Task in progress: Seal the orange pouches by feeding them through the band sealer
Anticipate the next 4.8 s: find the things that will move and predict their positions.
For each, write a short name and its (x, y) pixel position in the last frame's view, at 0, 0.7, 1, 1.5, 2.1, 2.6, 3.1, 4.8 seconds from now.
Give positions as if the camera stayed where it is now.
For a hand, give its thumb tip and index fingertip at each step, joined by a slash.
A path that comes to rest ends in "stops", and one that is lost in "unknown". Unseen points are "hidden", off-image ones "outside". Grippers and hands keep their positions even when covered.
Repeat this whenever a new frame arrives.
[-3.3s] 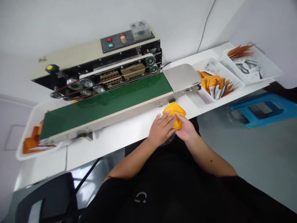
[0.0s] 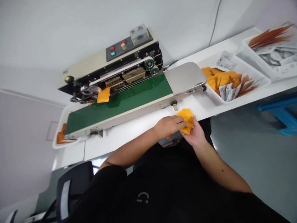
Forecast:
stack of orange pouches: (186, 120) (190, 117) (192, 117) (193, 118) (182, 119) (180, 122) (179, 122) (187, 102)
orange pouch: hidden (174, 81) (161, 69) (147, 73) (124, 84) (124, 84) (124, 84) hidden
left hand: (180, 127)/(187, 126) (165, 86)/(167, 88) (159, 72)/(158, 74) (151, 84)/(148, 77) (181, 139)/(182, 127) (175, 133)/(179, 130) (172, 133)/(178, 130) unknown
right hand: (192, 116)/(185, 114) (194, 114)/(191, 111) (195, 115)/(192, 111) (196, 115)/(193, 112) (180, 121)/(180, 116) (180, 120)/(176, 117) (179, 120)/(175, 117) (187, 104)/(185, 102)

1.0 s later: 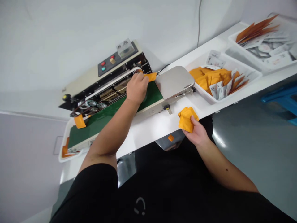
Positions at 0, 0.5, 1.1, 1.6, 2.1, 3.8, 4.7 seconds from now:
stack of orange pouches: (187, 119) (189, 120) (176, 123) (175, 126) (174, 126) (180, 106) (180, 112)
orange pouch: (151, 77) (138, 82) (118, 95) (118, 95) (118, 95) hidden hidden
left hand: (148, 81)/(148, 82) (142, 93)/(138, 87) (177, 143)/(176, 131) (171, 138)/(175, 134) (169, 138)/(174, 134) unknown
right hand: (190, 116)/(187, 113) (190, 117)/(188, 114) (174, 125)/(175, 120) (175, 124)/(171, 121) (174, 124)/(171, 121) (180, 107)/(178, 105) (179, 113)/(179, 109)

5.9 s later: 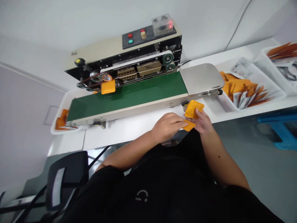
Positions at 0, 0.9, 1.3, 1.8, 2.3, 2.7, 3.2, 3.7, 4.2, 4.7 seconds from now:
stack of orange pouches: (194, 110) (194, 107) (195, 108) (192, 112) (189, 118) (185, 117) (189, 120) (197, 112) (198, 112) (193, 116)
orange pouch: (188, 125) (190, 62) (178, 65) (116, 85) (116, 85) (116, 85) (116, 85) (116, 85) (116, 85) hidden
orange pouch: hidden hidden hidden hidden hidden hidden (195, 120) (193, 66) (178, 61) (125, 80)
left hand: (183, 126)/(188, 125) (175, 66)/(173, 68) (168, 71)/(166, 68) (191, 129)/(195, 119) (183, 129)/(189, 125) (178, 126)/(183, 123) (178, 125)/(186, 125) (175, 72)/(174, 75) (164, 69)/(166, 70) (176, 117)/(179, 111)
right hand: (195, 109)/(192, 105) (196, 105)/(191, 102) (198, 106)/(191, 103) (192, 114)/(191, 111) (193, 114)/(190, 113) (190, 112)/(187, 112) (189, 115)/(186, 116) (201, 107)/(197, 107) (203, 107)/(197, 108) (195, 112)/(192, 112)

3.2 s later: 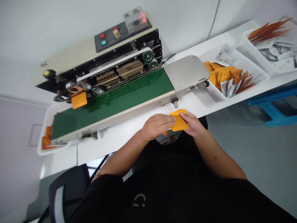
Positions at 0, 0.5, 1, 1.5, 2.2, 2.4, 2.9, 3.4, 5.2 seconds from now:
stack of orange pouches: (181, 117) (188, 107) (189, 107) (184, 113) hidden hidden hidden hidden hidden
orange pouch: (179, 123) (171, 63) (157, 59) (91, 93) (91, 93) (91, 93) (91, 93) (91, 93) hidden
orange pouch: hidden hidden hidden hidden (171, 125) (171, 105) (162, 61) (149, 67) (32, 117)
left hand: (169, 126)/(176, 125) (157, 71)/(157, 74) (146, 69)/(149, 69) (166, 118)/(168, 111) (169, 128)/(174, 127) (163, 109)/(167, 107) (157, 66)/(156, 69) (151, 79)/(151, 70) (150, 124)/(152, 125)
right hand: (180, 113)/(178, 114) (191, 102)/(187, 103) (192, 102)/(188, 103) (185, 109)/(183, 109) (177, 113)/(171, 117) (185, 102)/(178, 105) (186, 100)/(179, 104) (187, 101)/(181, 105) unknown

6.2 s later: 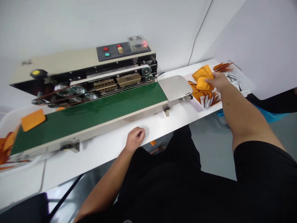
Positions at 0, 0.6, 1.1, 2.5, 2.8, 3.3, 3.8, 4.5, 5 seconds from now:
stack of orange pouches: hidden (170, 136) (166, 156) (154, 122) (158, 128) (159, 124) (159, 123) (158, 123) (154, 123)
orange pouch: hidden hidden hidden (169, 121) (171, 119) (174, 104) (170, 78) (149, 82) (131, 88)
left hand: (144, 131)/(145, 134) (149, 140)/(151, 129) (171, 164)/(173, 148) (153, 118)/(155, 116) (160, 125)/(161, 122) (160, 123)/(164, 118) (159, 122)/(162, 118) (158, 122)/(162, 118) (158, 121)/(161, 120)

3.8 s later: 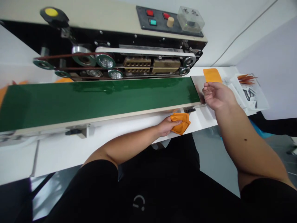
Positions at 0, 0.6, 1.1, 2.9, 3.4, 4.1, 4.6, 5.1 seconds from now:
orange pouch: (212, 76) (186, 74) (167, 75) (167, 75) (167, 75) hidden hidden hidden
orange pouch: hidden hidden hidden (215, 83) (191, 73) (165, 73) stops
left hand: (184, 122)/(183, 117) (183, 122)/(184, 118) (182, 121)/(182, 119) (180, 119)/(178, 114) (181, 119)/(179, 113) (182, 121)/(179, 115) (178, 119)/(179, 115) (173, 112)/(180, 115)
right hand: (206, 83)/(210, 83) (180, 76)/(181, 77) (179, 127)/(183, 131) (213, 89)/(216, 87) (195, 75)/(197, 74) (184, 125)/(188, 124) (179, 128)/(178, 117) (179, 128)/(174, 120)

